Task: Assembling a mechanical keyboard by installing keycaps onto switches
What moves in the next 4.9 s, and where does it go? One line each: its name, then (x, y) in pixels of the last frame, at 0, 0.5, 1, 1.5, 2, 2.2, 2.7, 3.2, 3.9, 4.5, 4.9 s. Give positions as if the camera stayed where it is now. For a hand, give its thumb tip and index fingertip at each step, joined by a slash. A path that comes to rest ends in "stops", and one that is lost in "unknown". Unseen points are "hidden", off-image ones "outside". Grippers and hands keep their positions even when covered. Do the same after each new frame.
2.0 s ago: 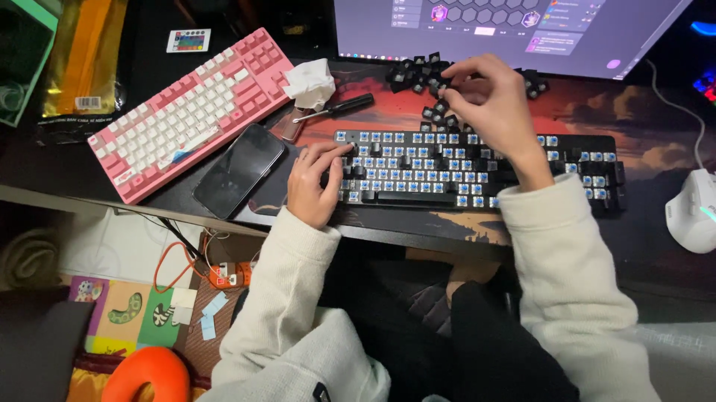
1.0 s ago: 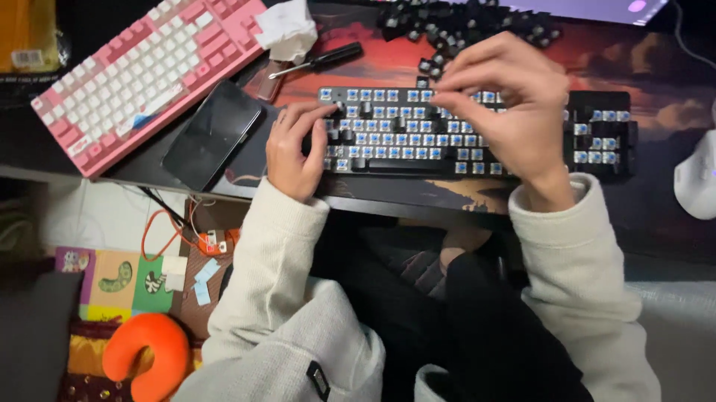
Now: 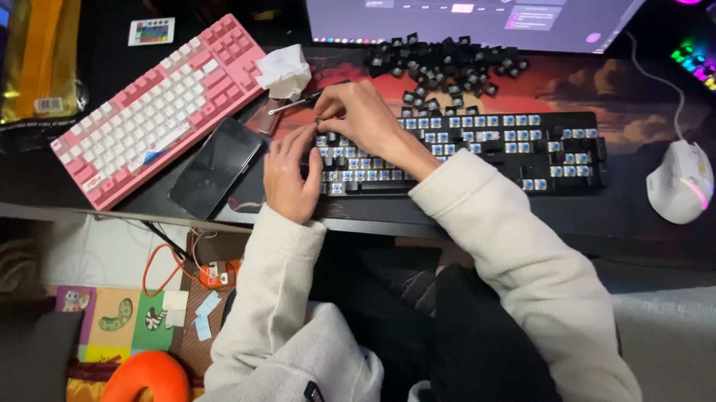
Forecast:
white wired mouse: (680, 183) (680, 183) (680, 183) (673, 172) (660, 176) (658, 174) (660, 174) (669, 175) (663, 175) stops
right hand: (317, 132)/(311, 114) outside/(465, 364) (570, 316)/(561, 331) (660, 170)/(689, 129) (650, 183)/(666, 151) (651, 181)/(665, 151) (652, 178)/(666, 150) (658, 178)/(679, 152) (656, 179)/(677, 147) (652, 181)/(675, 151) (653, 183)/(668, 152)

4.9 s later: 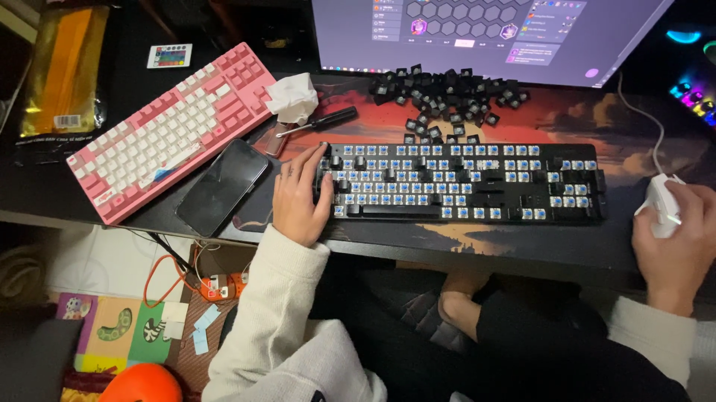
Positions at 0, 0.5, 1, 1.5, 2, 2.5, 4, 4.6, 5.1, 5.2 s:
white wired mouse: (662, 205) (673, 206) (676, 207) (688, 209) (690, 209) (680, 207) (666, 206) stops
right hand: (654, 214)/(669, 184) (666, 210)/(684, 184) (665, 211)/(686, 187) (674, 213)/(702, 190) (671, 214)/(704, 188) (667, 212)/(693, 187) (656, 214)/(675, 189) (656, 213)/(673, 191) (662, 210)/(679, 186) (661, 216)/(683, 191)

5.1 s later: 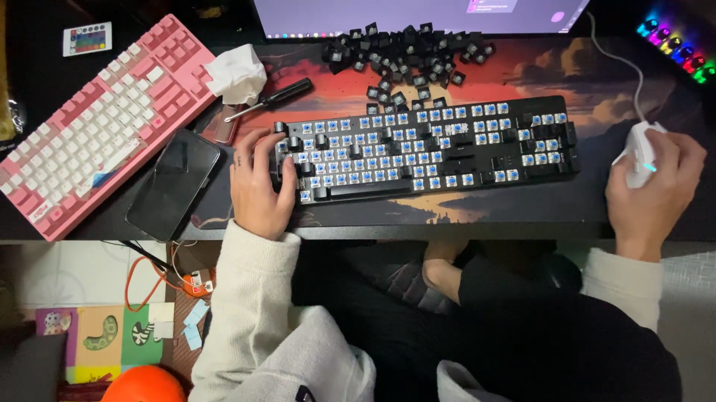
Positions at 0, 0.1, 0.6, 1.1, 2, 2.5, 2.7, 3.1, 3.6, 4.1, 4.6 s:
left hand: (288, 159)/(282, 137) (287, 160)/(282, 143) (288, 161)/(285, 155) (288, 161)/(280, 156) (288, 160)/(281, 157) (287, 160)/(281, 156) (287, 160)/(280, 157) (287, 160)/(280, 159) stops

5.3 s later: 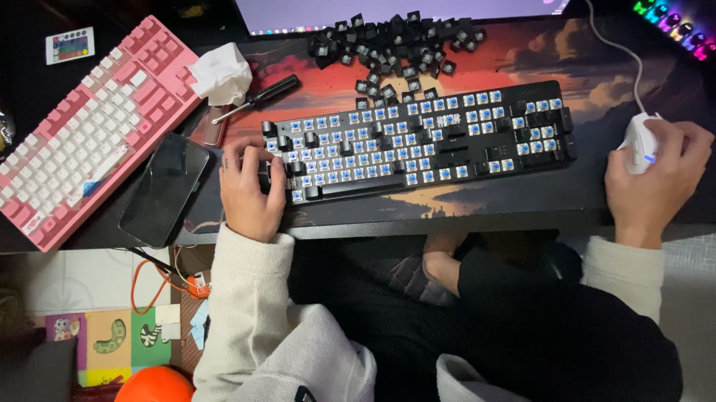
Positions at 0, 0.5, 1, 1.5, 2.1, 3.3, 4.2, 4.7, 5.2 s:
white wired mouse: (641, 144) (636, 144) (635, 144) (636, 145) (638, 146) (633, 147) (627, 140) stops
right hand: (631, 153)/(650, 128) (627, 154)/(644, 128) (628, 154)/(643, 128) (628, 155)/(644, 129) (628, 153)/(647, 126) (625, 146)/(642, 121) (619, 146)/(634, 114) (614, 148)/(628, 114) (616, 145)/(637, 111)

